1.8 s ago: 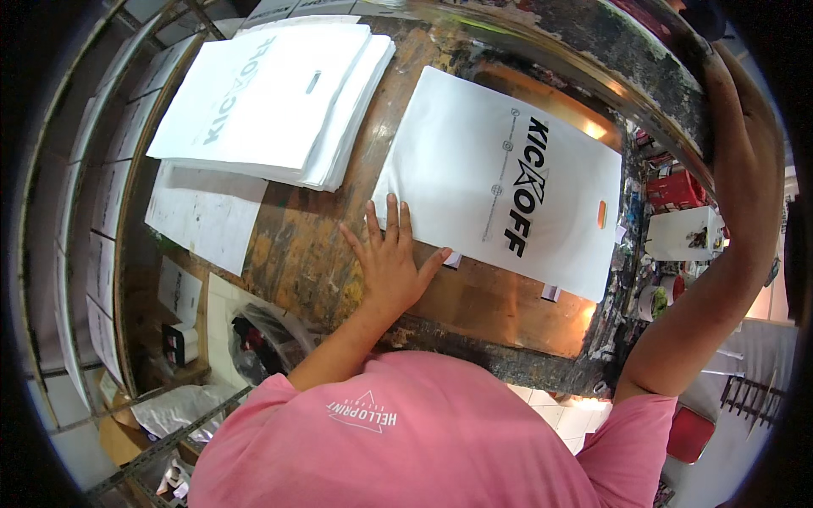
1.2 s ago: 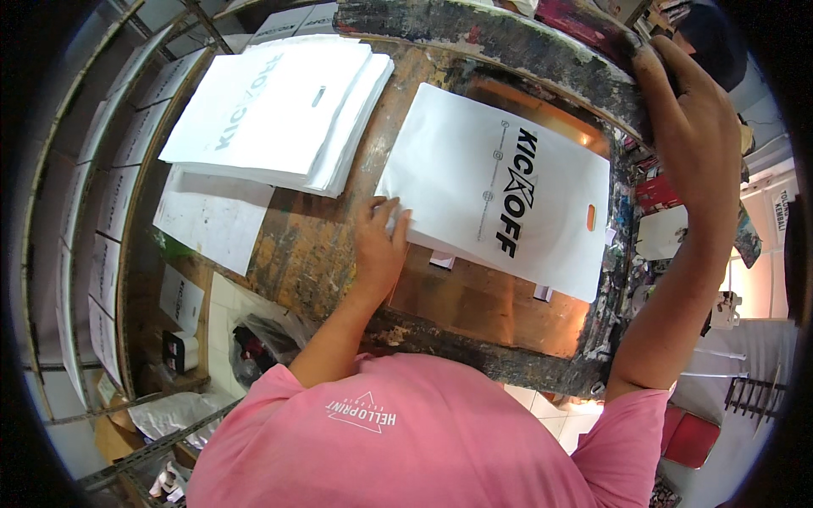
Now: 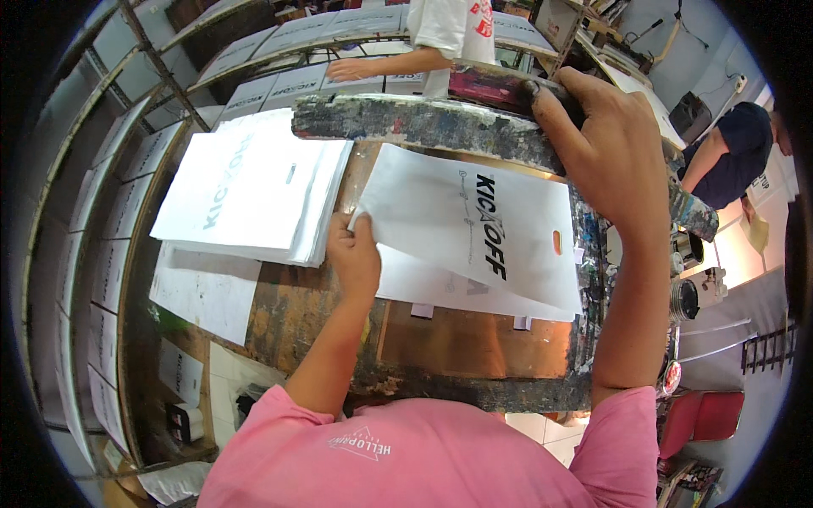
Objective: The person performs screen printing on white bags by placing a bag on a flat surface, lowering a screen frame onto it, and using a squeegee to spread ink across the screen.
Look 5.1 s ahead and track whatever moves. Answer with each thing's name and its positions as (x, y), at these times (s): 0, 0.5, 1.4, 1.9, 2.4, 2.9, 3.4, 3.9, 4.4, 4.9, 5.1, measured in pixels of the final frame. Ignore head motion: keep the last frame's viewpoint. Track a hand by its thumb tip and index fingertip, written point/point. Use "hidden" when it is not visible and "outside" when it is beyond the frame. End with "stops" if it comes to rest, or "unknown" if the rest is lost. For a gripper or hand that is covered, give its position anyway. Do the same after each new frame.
ink-stained screen printing frame: (470, 127) (447, 125) (488, 240) (478, 237) (479, 239) (495, 236) (516, 199) (514, 120) (483, 141) (486, 162) (473, 223)
wooden squeegee: (514, 89) (527, 92) (482, 326) (481, 211) (489, 164) (494, 319) (532, 152) (535, 85) (529, 103) (528, 135) (501, 240)
white KICKOFF bag: (467, 226) (329, 239) (300, 145) (300, 145) (300, 145) (300, 145) (300, 145) hidden hidden hidden hidden
white KICKOFF bag: (451, 286) (451, 286) hidden hidden hidden hidden (469, 257) (480, 233) (347, 227) (274, 189) (271, 198)
left hand: (362, 210)/(364, 219) (205, 177)/(209, 180) (326, 313)/(378, 324) (323, 339)/(372, 350) (314, 343)/(365, 339) (307, 330)/(369, 327) (415, 316)/(383, 274) (439, 253)/(411, 216) (234, 229)/(222, 197) (220, 164)/(198, 145) (262, 325)/(362, 267)
right hand: (546, 92)/(573, 106) (558, 100)/(580, 89) (470, 338)/(478, 316) (463, 220)/(471, 205) (469, 164)/(479, 158) (478, 325)/(497, 305) (543, 155)/(568, 156) (573, 77)/(593, 110) (566, 121)/(576, 95) (562, 145)/(578, 115) (508, 255)/(521, 203)

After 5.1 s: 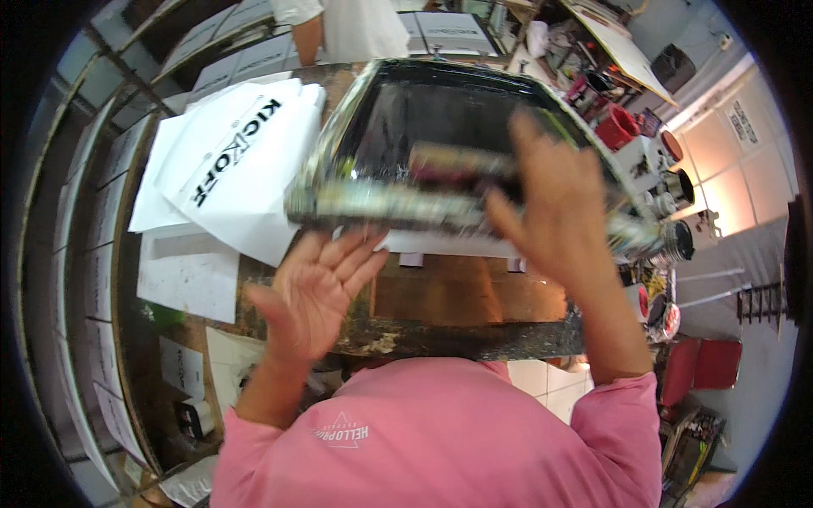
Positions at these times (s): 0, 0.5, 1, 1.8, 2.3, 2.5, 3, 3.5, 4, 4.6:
ink-stained screen printing frame: (457, 152) (462, 179) (462, 176) (491, 171) (485, 101) (474, 82) (462, 64) (464, 72) (464, 163) (465, 177)
wooden squeegee: (489, 171) (470, 242) (468, 99) (494, 241) (506, 58) (499, 38) (495, 15) (499, 34) (482, 245) (469, 131)
white KICKOFF bag: (445, 244) hidden hidden hidden (458, 199) (455, 199) (421, 181) (250, 188) (244, 148) (244, 148)
left hand: (238, 286)/(342, 214) (313, 290)/(364, 299) (304, 307)/(360, 291) (266, 290)/(349, 266) (408, 268)/(372, 227) (409, 263)/(371, 226) (315, 215)/(297, 185) (149, 213)/(134, 191) (290, 282)/(360, 265) (319, 305)/(362, 298)
right hand: (498, 188)/(507, 132) (455, 262)/(457, 232) (450, 103)/(459, 97) (482, 253)/(502, 228) (534, 74)/(556, 72) (532, 49)/(547, 34) (538, 30)/(553, 19) (538, 45)/(560, 35) (477, 263)/(487, 227) (452, 143)/(461, 131)

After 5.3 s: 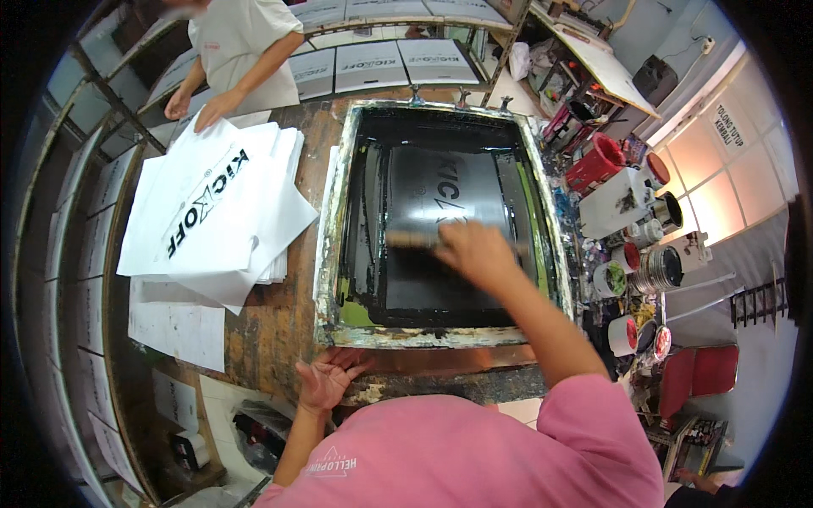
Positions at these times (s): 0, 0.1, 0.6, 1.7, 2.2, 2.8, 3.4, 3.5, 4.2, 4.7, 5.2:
ink-stained screen printing frame: (445, 218) (445, 222) (454, 204) (426, 134) (415, 213) (440, 221) (434, 217) (437, 221) (457, 218) (431, 157) (426, 131)
wooden squeegee: (457, 243) (462, 304) (477, 171) (466, 79) (459, 226) (452, 295) (445, 136) (450, 151) (479, 203) (460, 94) (471, 72)
white KICKOFF bag: (425, 275) (425, 275) (425, 275) (280, 244) (223, 208) stops
white KICKOFF bag: hidden hidden hidden (440, 287) (440, 287) (440, 287) (440, 287) (440, 287) (440, 287) (430, 240) (345, 236)
left hand: (293, 364)/(341, 345) (290, 359)/(343, 340) (377, 320)/(342, 260) (164, 257)/(152, 232) (281, 347)/(303, 274) (306, 347)/(350, 345) (291, 363)/(347, 344) (289, 360)/(348, 346) (257, 338)/(321, 263) (393, 303)/(351, 267) (229, 265)/(212, 234)
right hand: (438, 251)/(449, 237) (445, 309)/(458, 293) (489, 185)/(517, 175) (512, 91)/(534, 79) (478, 242)/(492, 179) (439, 313)/(438, 288) (428, 140)/(435, 132) (431, 159)/(441, 149) (475, 224)/(505, 206) (503, 98)/(523, 84) (517, 85)/(527, 60)

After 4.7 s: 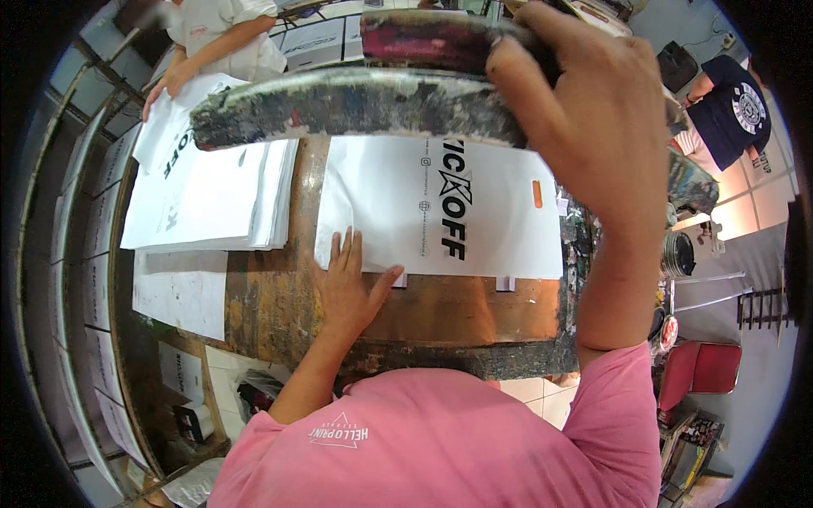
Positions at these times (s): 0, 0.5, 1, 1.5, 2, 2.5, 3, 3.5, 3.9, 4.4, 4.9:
ink-stained screen printing frame: (432, 108) (428, 82) (440, 97) (448, 189) (447, 189) (446, 190) (461, 197) (463, 136) (465, 60) (439, 92) (442, 125)
wooden squeegee: (464, 42) (477, 22) (479, 51) (461, 296) (455, 143) (463, 123) (472, 281) (476, 78) outside (478, 43) (487, 91)
white KICKOFF bag: (438, 206) (348, 199) (219, 176) (218, 176) (218, 176) (218, 176) (218, 176) (218, 176) (218, 176) (218, 176) hidden
white KICKOFF bag: hidden (510, 206) (510, 206) hidden hidden hidden hidden (444, 218) (455, 182) (290, 196) (217, 198)
left hand: (397, 269)/(356, 231) (229, 229)/(214, 198) (184, 191)/(161, 172) (295, 297)/(348, 298) (293, 315)/(344, 315) (281, 323)/(340, 311) (258, 322)/(326, 299) (387, 290)/(345, 246) (378, 209)/(355, 182) (178, 209)/(170, 188) (224, 203)/(213, 167)
right hand: (510, 45)/(534, 37) (527, 35)/(539, 14) (533, 70)/(553, 26) (447, 315)/(451, 290) (438, 154)/(446, 141) (442, 128)/(452, 119) (459, 286)/(477, 262) (513, 95)/(543, 87) outside/(575, 39) (534, 55)/(556, 43) (527, 115)/(549, 46)

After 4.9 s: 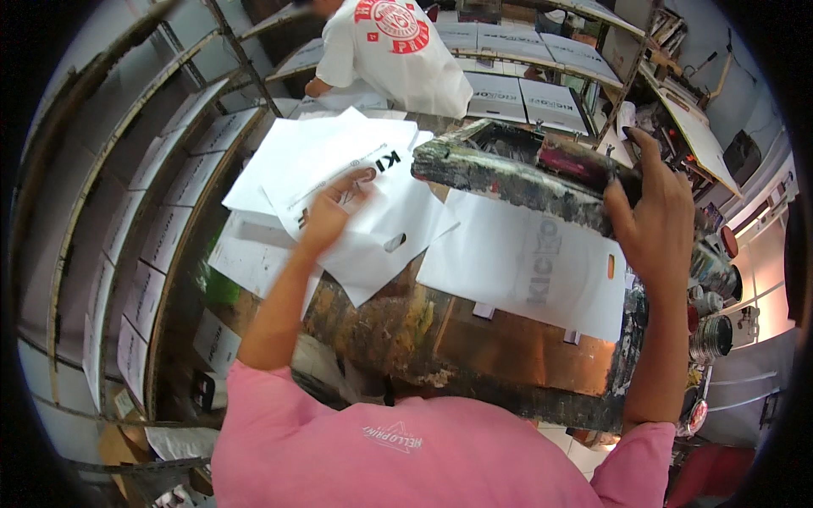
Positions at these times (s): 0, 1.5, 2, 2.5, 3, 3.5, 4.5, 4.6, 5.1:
ink-stained screen printing frame: (559, 184) (532, 245) (561, 238) (578, 176) (552, 130) (549, 150) (553, 144) (559, 139) (545, 148)
wooden squeegee: (591, 165) (546, 229) (568, 249) (590, 138) (588, 101) (579, 117) (581, 110) (585, 109) (589, 116)
white KICKOFF bag: (527, 260) (527, 260) (527, 260) (531, 256) (532, 223) (514, 239) (523, 238) (526, 235) (443, 214)
left hand: (350, 205)/(343, 171) (364, 327)/(422, 331) (349, 288)/(432, 259) (474, 311)/(442, 269) (439, 248)/(430, 223) (413, 254)/(398, 239) (432, 224)/(428, 226) (436, 197)/(433, 203) (298, 177)/(303, 175)
right hand: (614, 185)/(631, 139) (529, 234)/(541, 227) (563, 259)/(584, 249) (609, 137)/(632, 160) (610, 102)/(623, 121) (607, 126)/(617, 116) (609, 123)/(623, 115) (610, 122)/(623, 115) (615, 127)/(627, 113)

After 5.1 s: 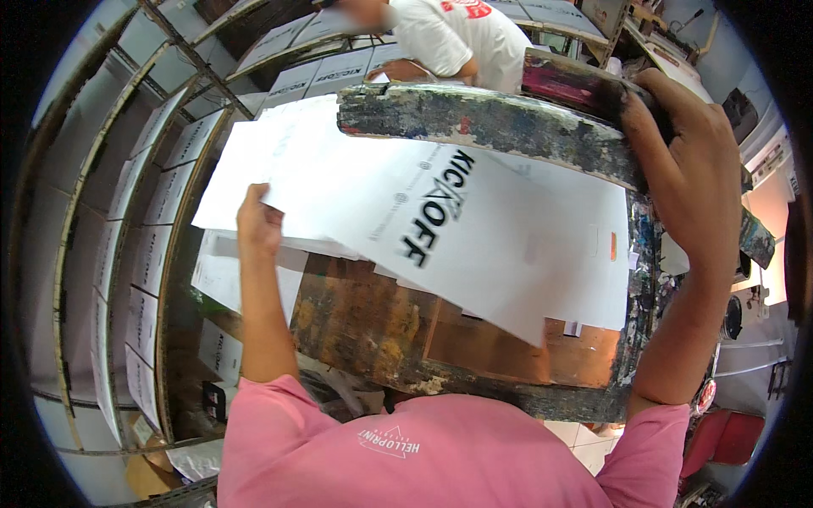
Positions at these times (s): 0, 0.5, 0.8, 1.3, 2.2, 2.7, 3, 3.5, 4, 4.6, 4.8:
ink-stained screen printing frame: (533, 133) (532, 134) (560, 134) (614, 155) (563, 228) (531, 234) (531, 234) (529, 234) (555, 244) (576, 204) (569, 161)
wooden squeegee: (591, 89) (593, 92) hidden hidden (578, 197) (525, 317) (540, 190) (546, 160) (554, 318) (603, 155) (599, 112)
white KICKOFF bag: (419, 213) (303, 200) (370, 213) (370, 213) (370, 213) (370, 213) (370, 213) hidden hidden hidden hidden
white KICKOFF bag: (559, 248) (559, 248) (559, 248) (548, 246) (540, 301) hidden hidden hidden hidden (532, 263) (526, 255)
left hand: (265, 184)/(271, 181) (194, 189)/(186, 196) (477, 305)/(475, 254) (538, 347)/(538, 283) (322, 319)/(417, 237) (363, 322)/(409, 333) (355, 334)/(408, 341) (346, 340)/(408, 335) (335, 329)/(406, 322) (473, 309)/(430, 263) (484, 258)/(451, 220)
right hand: (628, 106)/(640, 84) (632, 107)/(643, 85) (613, 85)/(640, 131) (615, 63)/(657, 128) (579, 211)/(606, 192) (506, 327)/(513, 301) (522, 198)/(529, 183) (524, 163)/(538, 157) (530, 322)/(553, 301) (612, 161)/(627, 144) (629, 129)/(638, 115)

